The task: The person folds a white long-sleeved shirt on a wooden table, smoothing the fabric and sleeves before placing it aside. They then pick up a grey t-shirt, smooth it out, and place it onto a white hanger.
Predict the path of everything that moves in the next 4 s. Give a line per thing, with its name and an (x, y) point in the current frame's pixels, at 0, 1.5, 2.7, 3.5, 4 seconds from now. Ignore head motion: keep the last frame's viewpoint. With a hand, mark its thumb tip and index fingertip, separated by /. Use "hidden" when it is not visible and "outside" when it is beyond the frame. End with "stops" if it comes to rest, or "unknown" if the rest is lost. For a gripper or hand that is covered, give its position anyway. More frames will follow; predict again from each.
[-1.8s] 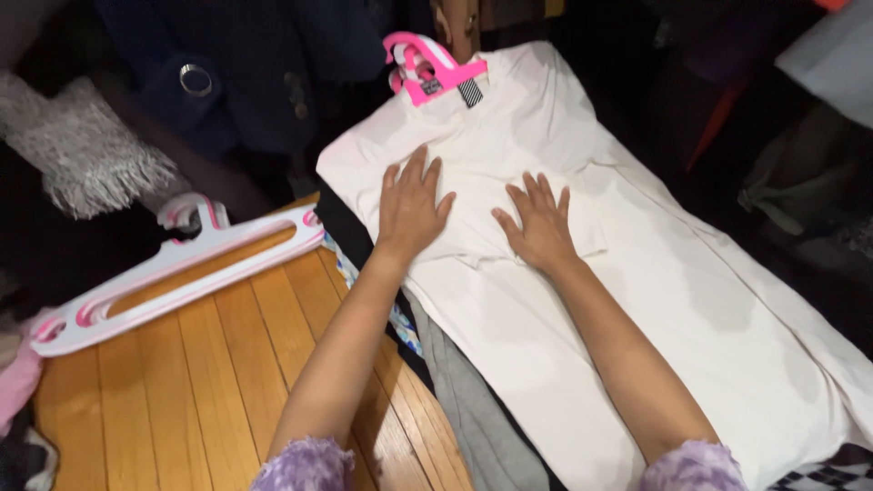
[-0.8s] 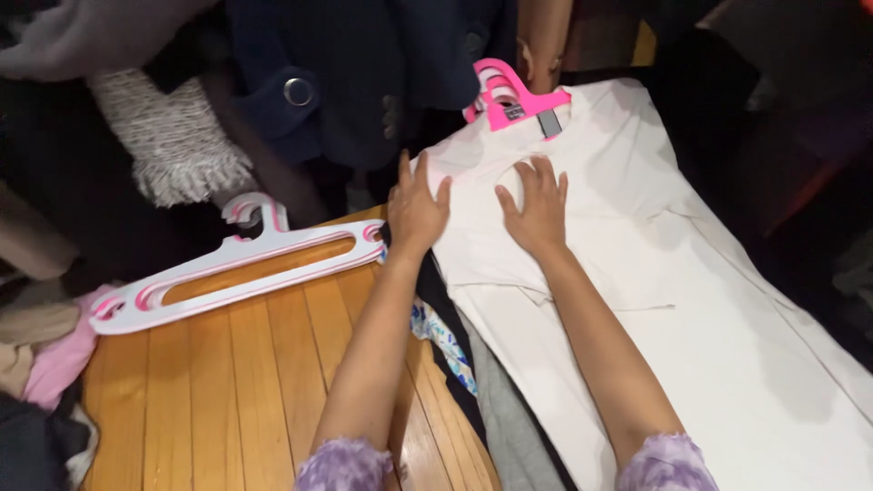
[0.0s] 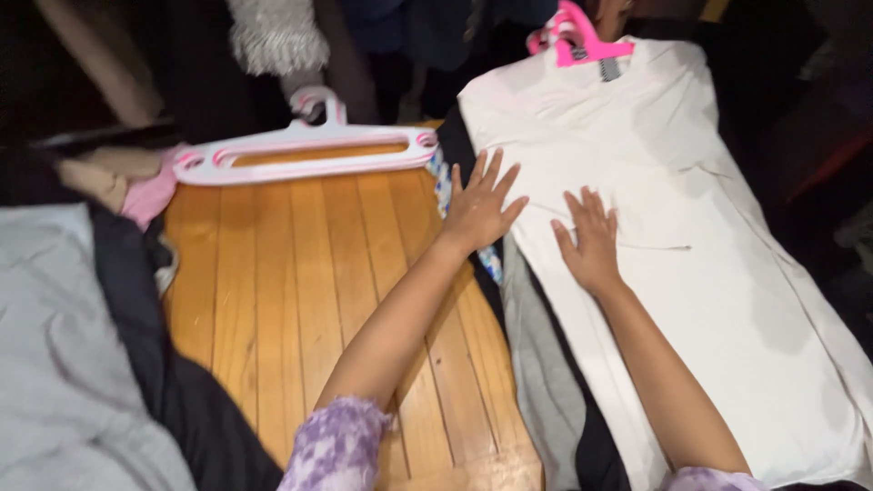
grey t-shirt: (61, 368) outside outside outside outside
left hand: (528, 200)/(518, 169) outside outside outside outside
right hand: (554, 225)/(566, 194) outside outside/(13, 282) outside (150, 281)/(155, 283)

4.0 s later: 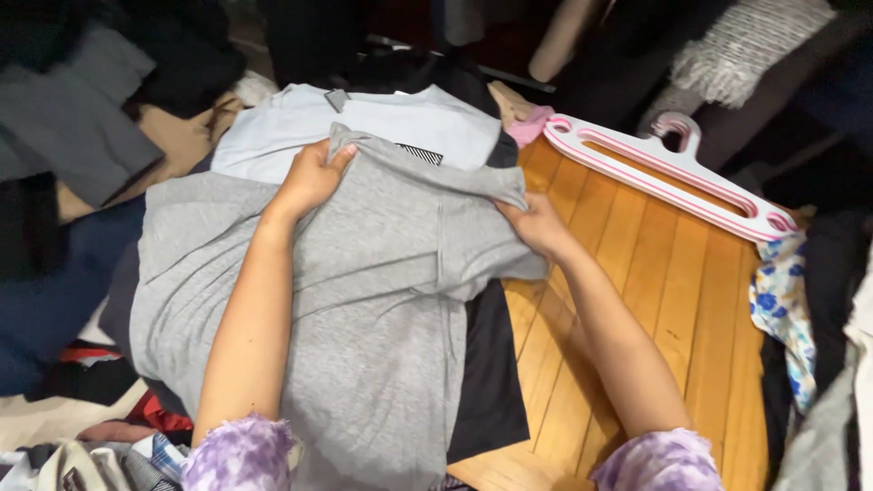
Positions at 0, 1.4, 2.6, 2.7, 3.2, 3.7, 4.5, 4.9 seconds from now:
grey t-shirt: (348, 293) (501, 292) (524, 317) (546, 311) (550, 328) (584, 302) (636, 286) (645, 278)
left hand: (352, 148)/(354, 153) (535, 176)/(546, 165) (517, 151)/(512, 143) (527, 151)/(523, 141) (497, 200)/(490, 188) (507, 229)/(498, 225) (521, 176)/(511, 170) (573, 253)/(580, 230)
right hand: (495, 200)/(494, 204) (675, 263)/(690, 250) (724, 278)/(715, 261) (739, 275)/(736, 257) (672, 339)/(686, 348) (728, 283)/(734, 284) (788, 296)/(810, 289) (662, 367)/(670, 338)

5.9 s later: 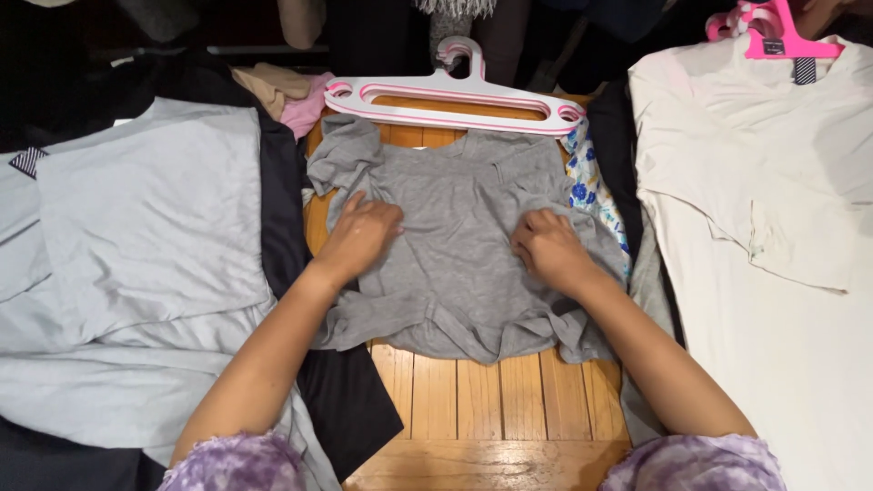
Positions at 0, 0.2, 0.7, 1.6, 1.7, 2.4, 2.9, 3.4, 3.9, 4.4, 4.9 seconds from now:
grey t-shirt: (460, 252) (458, 258) (453, 284) (455, 260) (457, 259) (457, 253) (453, 258) (456, 248) (465, 259) (464, 252) (462, 233)
left hand: (398, 232)/(399, 221) (400, 236)/(395, 234) (379, 229)/(355, 198) (378, 210)/(367, 173) (375, 223)/(375, 198) (362, 219)/(363, 216) (344, 211)/(313, 170) (282, 163)/(269, 160) (379, 240)/(370, 239) (391, 223)/(381, 202) (355, 195)/(357, 187)
right hand: (515, 253)/(519, 247) (518, 284)/(516, 281) (502, 216)/(499, 184) (510, 245)/(511, 212) (509, 268)/(505, 232) (535, 216)/(534, 213) (502, 237)/(521, 227) (645, 152)/(642, 145) (534, 268)/(528, 236) (512, 242)/(515, 214) (544, 200)/(544, 195)

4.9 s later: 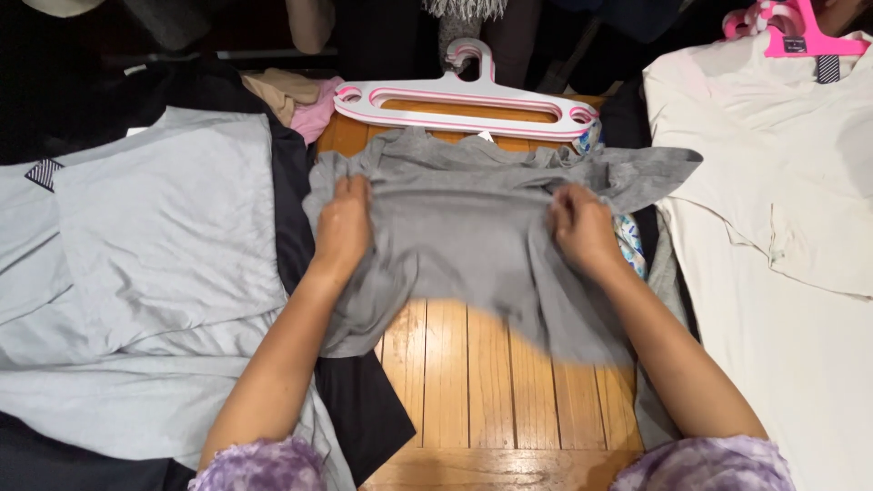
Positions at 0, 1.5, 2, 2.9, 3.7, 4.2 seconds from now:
left hand: (363, 202)/(365, 193) (463, 279)/(460, 265) (397, 256)/(381, 232) (370, 173)/(377, 157) (276, 219)/(281, 227) (402, 230)/(422, 195)
right hand: (553, 205)/(554, 200) (526, 234)/(513, 226) (632, 203)/(631, 192) (469, 311)/(477, 300) (556, 255)/(561, 218) (564, 235)/(554, 219)

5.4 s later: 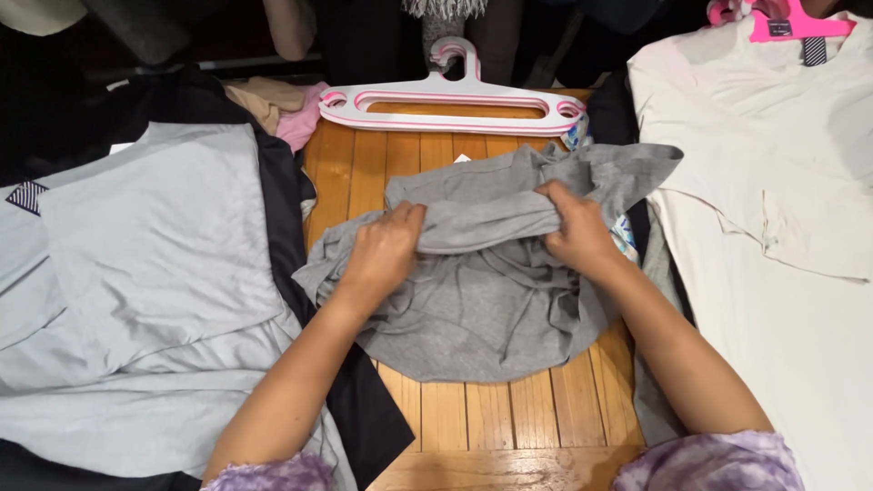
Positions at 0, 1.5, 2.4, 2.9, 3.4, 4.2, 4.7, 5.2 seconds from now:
grey t-shirt: (477, 266) (465, 307) (478, 290) (468, 278) (458, 284) (455, 275) (449, 262) (441, 265)
left hand: (405, 244)/(419, 215) (474, 326)/(460, 331) (405, 268)/(396, 241) (365, 225)/(378, 196) (350, 221)/(364, 184) (357, 213)/(369, 180) (357, 207)/(362, 172) (359, 210)/(363, 172)
right hand: (550, 228)/(531, 193) (513, 277)/(504, 251) (601, 233)/(600, 201) (567, 228)/(565, 197) (546, 244)/(542, 214) (527, 224)/(530, 180) (505, 189)/(500, 165) (495, 134)/(494, 125)

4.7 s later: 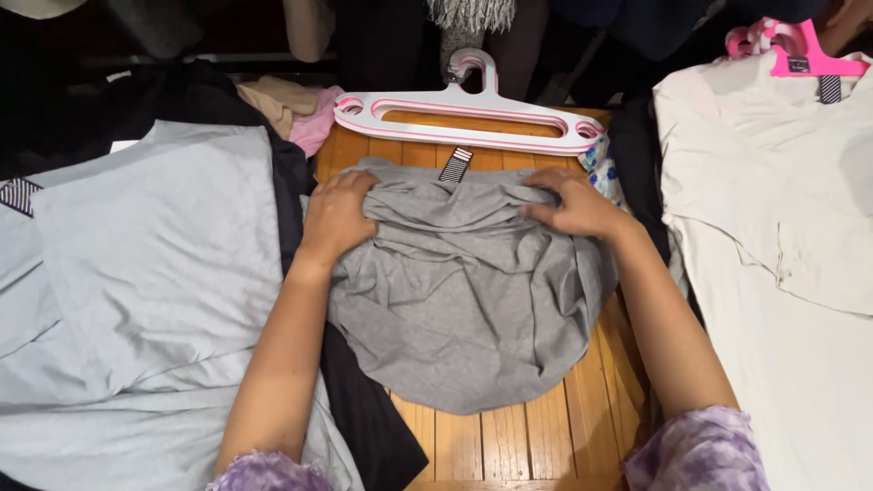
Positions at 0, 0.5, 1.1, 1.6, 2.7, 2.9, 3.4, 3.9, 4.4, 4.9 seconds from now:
grey t-shirt: (464, 280) (454, 281) (461, 283) (465, 291) (473, 290) (475, 277) (478, 263) (469, 275) (469, 279) (471, 265)
white plastic hanger: (469, 105) (469, 106) (459, 118) (455, 230) (501, 235) (516, 209) (529, 184) (519, 214) (520, 238) (475, 202)
left hand: (370, 218)/(377, 183) (372, 221)/(377, 183) (377, 220)/(379, 181) (377, 210)/(382, 188) (402, 231)/(428, 211) (365, 187)/(383, 163) (387, 247)/(392, 228) (435, 225)/(420, 207) (453, 232)/(438, 225) (415, 202)/(396, 198)
right hand: (526, 209)/(521, 183) (511, 149)/(510, 140) (518, 148)/(513, 146) (515, 267)/(516, 248) (559, 231)/(548, 210) (577, 216)/(571, 192) (588, 204)/(588, 179) (559, 225)/(560, 197) (552, 224)/(564, 218) (607, 192)/(624, 178)

